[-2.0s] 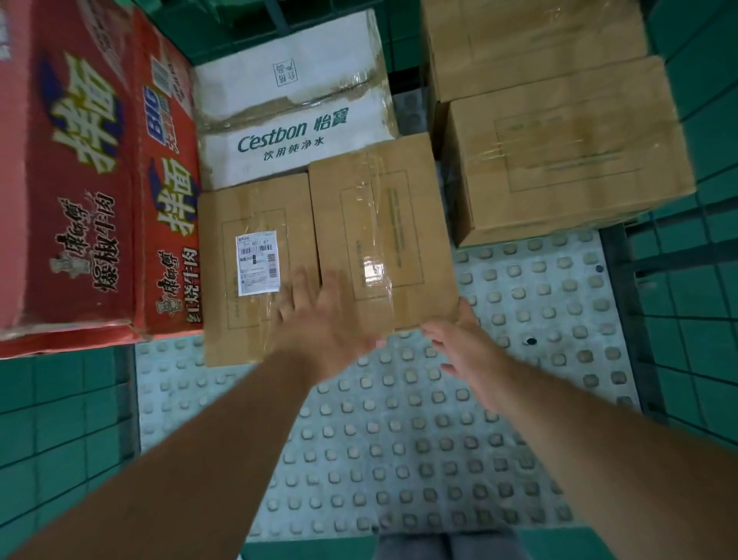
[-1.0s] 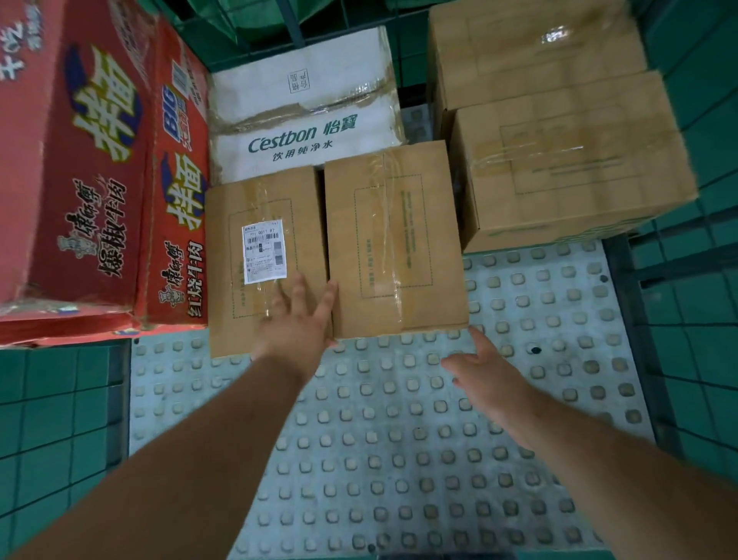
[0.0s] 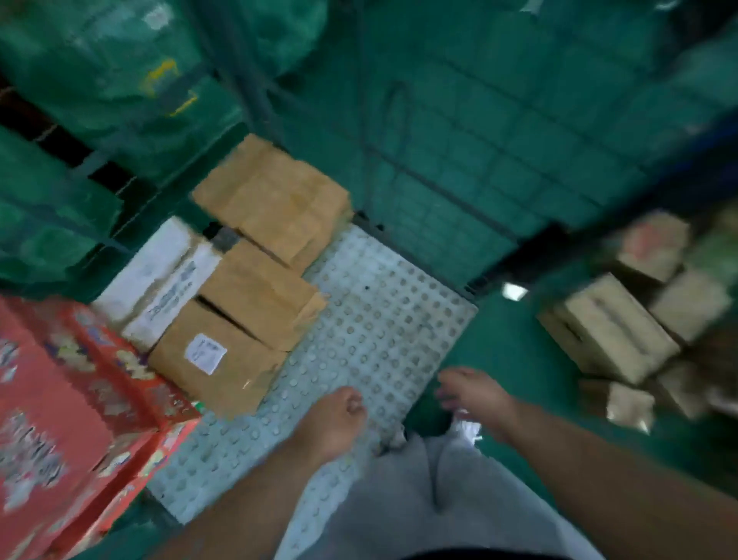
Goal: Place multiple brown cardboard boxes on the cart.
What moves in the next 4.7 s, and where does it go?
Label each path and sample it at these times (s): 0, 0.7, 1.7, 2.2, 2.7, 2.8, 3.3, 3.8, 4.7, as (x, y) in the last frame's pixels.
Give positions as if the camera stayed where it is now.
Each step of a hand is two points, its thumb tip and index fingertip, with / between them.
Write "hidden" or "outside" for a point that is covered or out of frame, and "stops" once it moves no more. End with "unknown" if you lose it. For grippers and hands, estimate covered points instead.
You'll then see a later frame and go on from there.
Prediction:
brown FIFO disinfectant box: hidden outside outside outside outside outside outside outside (554, 539)
left hand: (360, 404)/(360, 406) outside outside outside outside outside outside outside outside
right hand: (444, 381)/(439, 387) outside outside outside outside outside outside outside outside

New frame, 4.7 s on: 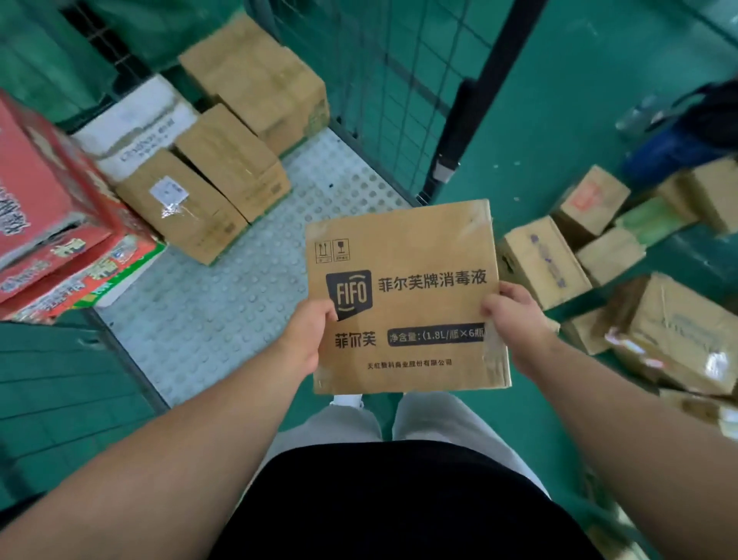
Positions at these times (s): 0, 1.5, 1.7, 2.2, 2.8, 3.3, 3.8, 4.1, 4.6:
brown box with white shipping label: (179, 204) (179, 204) (179, 204) (179, 204) (179, 204) (179, 204) (169, 203) (163, 187) (163, 187)
plain taped brown box: (233, 159) (233, 159) (233, 159) (233, 159) (233, 159) (233, 159) (225, 151) (224, 149) (218, 148)
brown FIFO disinfectant box: (406, 298) (121, 130) (108, 104) (81, 56) (63, 67) (62, 67) (93, 103) (93, 103) (85, 95)
left hand: (336, 324)/(336, 316) outside outside/(4, 159) outside/(5, 90) (14, 90)/outside (175, 167)/(178, 200) (145, 221)/(174, 234) (180, 187)/(180, 192) (161, 140)/(158, 135)
right hand: (483, 312)/(481, 295) (164, 82)/(179, 57) (141, 74)/(172, 53) (127, 34)/(113, 7) (113, 56)/(115, 51) (108, 52)/(112, 45) (238, 164)/(257, 157) (238, 177)/(259, 136) (244, 179)/(256, 139)

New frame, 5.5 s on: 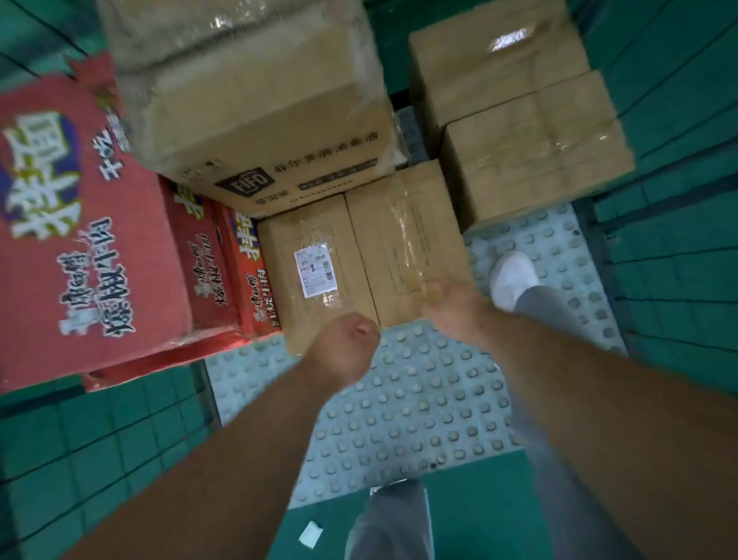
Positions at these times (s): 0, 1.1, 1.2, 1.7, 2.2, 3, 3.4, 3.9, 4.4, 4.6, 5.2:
left hand: (367, 328)/(376, 342) outside outside outside outside outside outside outside outside outside outside
right hand: (425, 303)/(432, 302) outside outside outside outside outside outside outside outside outside outside

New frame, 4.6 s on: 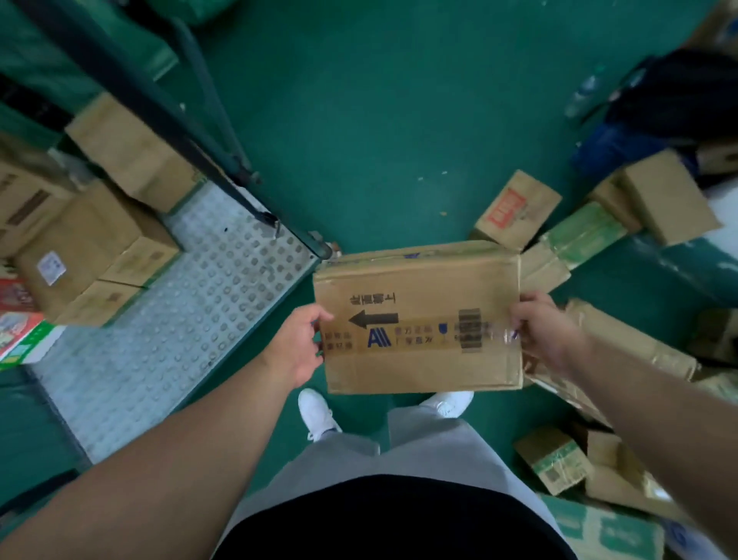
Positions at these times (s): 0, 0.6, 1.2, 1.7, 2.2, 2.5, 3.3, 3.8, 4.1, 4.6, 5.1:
brown box with blue logo tape and arrow: (420, 320) (169, 340) (73, 284) (45, 185) (84, 165) (46, 103) (48, 103) (51, 109) stops
left hand: (331, 318)/(336, 314) (30, 409)/(39, 411) outside outside outside outside (21, 134)/(33, 138) (75, 195)/(87, 198) (61, 200)/(73, 201) (49, 225)/(64, 231) (103, 316)/(116, 326)
right hand: (511, 328)/(505, 307) (226, 355)/(222, 312) (45, 223)/(43, 219) (14, 109)/(42, 106) (63, 113)/(81, 107) (46, 75)/(54, 61) (61, 98)/(77, 73) (90, 209)/(84, 209) (108, 190)/(114, 199) (106, 224)/(111, 233) (126, 327)/(138, 327)

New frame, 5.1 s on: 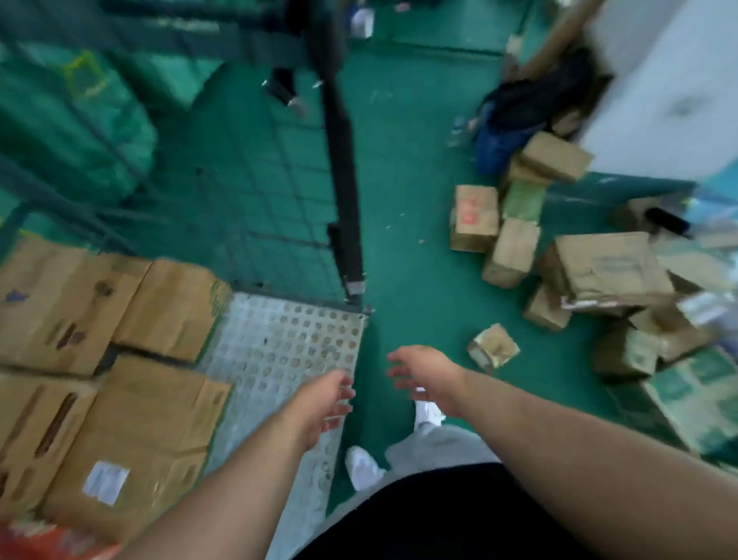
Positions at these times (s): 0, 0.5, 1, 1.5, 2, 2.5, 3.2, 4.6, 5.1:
green and brown fruit box: (686, 402) (686, 402) (686, 402) (686, 402) (686, 402) (686, 402) (693, 401) (712, 284) (515, 445)
left hand: (347, 377)/(356, 384) (582, 333)/(578, 345) outside outside outside outside (677, 390)/(672, 385) (703, 288)/(712, 283) (499, 522)/(509, 515)
right hand: (393, 356)/(389, 361) (669, 376)/(653, 377) outside outside outside outside (722, 435)/(710, 438) outside (543, 368)/(531, 365)

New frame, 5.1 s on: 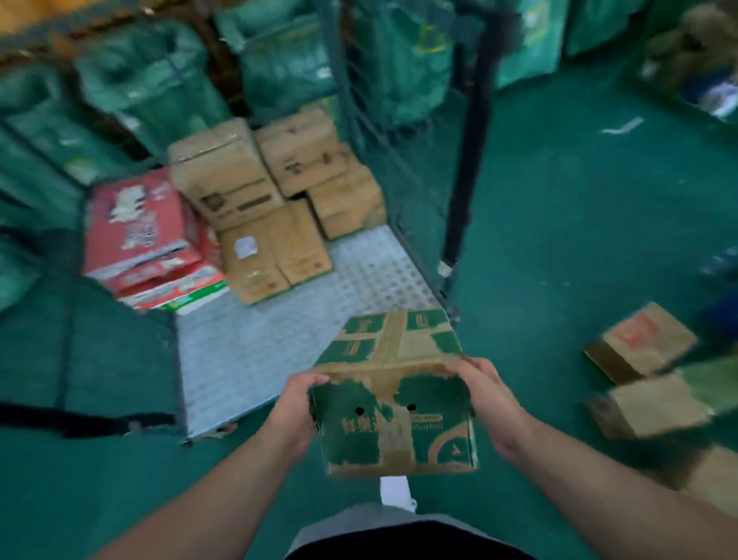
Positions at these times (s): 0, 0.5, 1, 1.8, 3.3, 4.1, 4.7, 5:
green and brown fruit box: (392, 393) (329, 342) (304, 291) (265, 209) (260, 246) (260, 246) (260, 246) hidden
left hand: (327, 382)/(335, 385) (254, 309)/(266, 306) (235, 233)/(239, 252) (184, 174)/(180, 180) (232, 248)/(238, 257) (224, 293)/(234, 296) (243, 531)/(251, 515) outside
right hand: (452, 358)/(455, 362) (343, 276)/(354, 282) (294, 197)/(303, 210) (201, 208)/(207, 203) (280, 206)/(290, 203) (256, 259)/(258, 265) (226, 440)/(235, 440) outside

